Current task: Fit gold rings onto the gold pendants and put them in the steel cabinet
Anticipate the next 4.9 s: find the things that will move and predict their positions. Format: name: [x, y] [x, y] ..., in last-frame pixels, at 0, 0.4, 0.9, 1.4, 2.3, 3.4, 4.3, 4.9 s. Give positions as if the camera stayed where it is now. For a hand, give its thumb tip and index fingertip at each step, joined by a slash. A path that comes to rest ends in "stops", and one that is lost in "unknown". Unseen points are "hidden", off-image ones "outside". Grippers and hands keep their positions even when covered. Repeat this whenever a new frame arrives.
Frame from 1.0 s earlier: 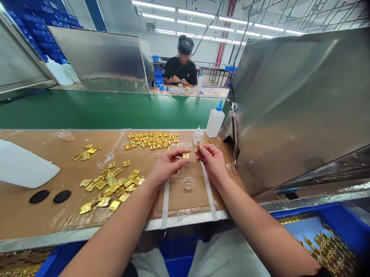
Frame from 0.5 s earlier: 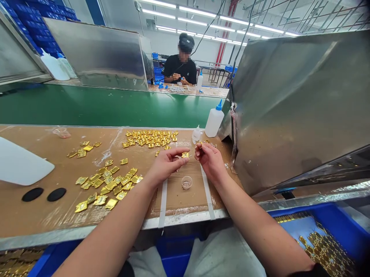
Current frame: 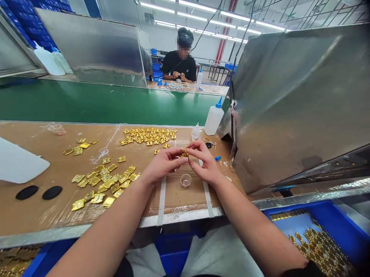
small gold ring: [186, 152] [185, 152] [186, 155] [185, 156] [184, 156] [186, 153] [186, 160] [181, 155]
left hand: [189, 160]/[191, 152] [189, 160]/[192, 156] [190, 162]/[192, 157] [188, 158]/[186, 160] [188, 159]/[186, 162] [186, 159]/[190, 149] [183, 160]/[191, 154] [183, 157]/[182, 146]
right hand: [190, 160]/[182, 152] [190, 160]/[181, 154] [187, 160]/[182, 158] [187, 160]/[184, 158] [188, 159]/[186, 159] [188, 155]/[186, 153] [189, 160]/[187, 157] [186, 163]/[183, 151]

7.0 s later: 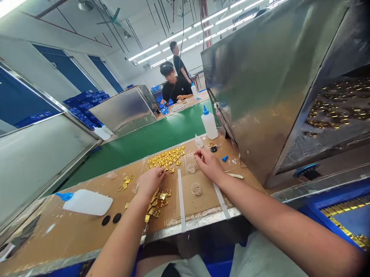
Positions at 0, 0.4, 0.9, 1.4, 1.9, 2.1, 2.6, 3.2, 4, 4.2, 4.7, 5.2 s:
square gold pendant: hidden [163, 193] [176, 165] hidden hidden hidden [180, 162] [177, 162] [183, 168] [186, 169] stops
left hand: [164, 172]/[165, 173] [170, 195]/[167, 194] [180, 166]/[180, 164] [192, 170]/[187, 159] [192, 172]/[193, 161] [196, 174]/[193, 161] [181, 162]/[180, 159] [179, 164]/[177, 159] [187, 170]/[185, 165] [189, 171]/[187, 166] stops
right hand: [197, 157]/[195, 157] [194, 158]/[197, 160] [193, 164]/[200, 170] [193, 165]/[199, 171] [195, 165]/[201, 170] [196, 163]/[202, 167] [197, 159]/[203, 163] [198, 158]/[204, 162] [197, 157]/[204, 161] [195, 158]/[202, 163] stops

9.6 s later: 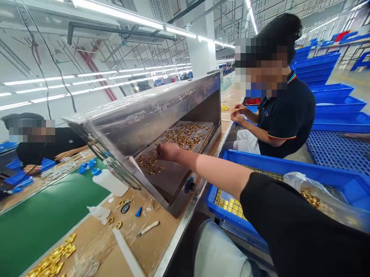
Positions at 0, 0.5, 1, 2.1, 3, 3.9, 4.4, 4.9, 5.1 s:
small gold ring: hidden [165, 158] [151, 259] outside [83, 245] [89, 240] [78, 241] [65, 257] [57, 272]
right hand: [159, 157]/[160, 156] [168, 155]/[168, 161] [146, 247]/[160, 261] [107, 268]/outside [75, 245]/[96, 227] [83, 236]/[96, 238] [76, 246]/[85, 242] [65, 265]/[73, 263] outside

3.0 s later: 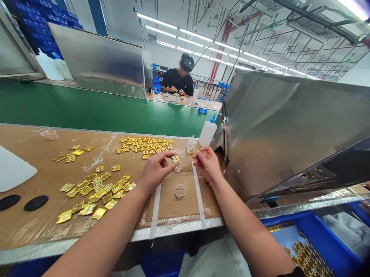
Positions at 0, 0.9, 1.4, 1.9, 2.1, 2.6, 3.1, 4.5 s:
square gold pendant: [175, 158] [175, 160] [179, 164] [181, 164] [183, 165] [182, 166] [182, 167] [183, 162]
small gold ring: [194, 155] [198, 157] [197, 151] [194, 154] [191, 157] [184, 162] [183, 165] [184, 159]
left hand: [178, 163]/[176, 155] [179, 164]/[176, 157] [183, 169]/[181, 162] [185, 170]/[184, 162] [186, 170]/[185, 163] [186, 173]/[184, 165] [185, 174]/[184, 166] [182, 168]/[183, 158]
right hand: [197, 153]/[201, 152] [200, 152]/[198, 159] [198, 154]/[196, 155] [194, 158]/[192, 160] [189, 164]/[189, 163] [185, 167]/[182, 165] [187, 167]/[183, 167] [186, 166]/[185, 165]

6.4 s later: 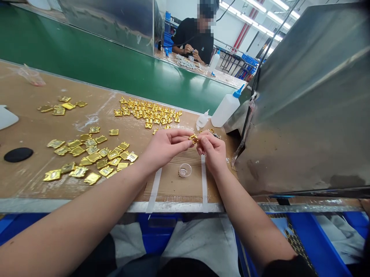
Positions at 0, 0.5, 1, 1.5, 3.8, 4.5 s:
square gold pendant: [194, 138] [195, 140] [198, 142] [206, 138] [202, 142] [204, 152]
small gold ring: [195, 137] [196, 138] [199, 140] [208, 135] [203, 140] [205, 150]
left hand: [196, 143]/[195, 136] [191, 142]/[192, 128] [199, 147]/[198, 131] [195, 152]/[197, 130] unknown
right hand: [200, 139]/[194, 142] [194, 147]/[195, 140] [198, 149]/[199, 144] [207, 144]/[207, 141] [208, 144]/[198, 145] [208, 152]/[200, 151]

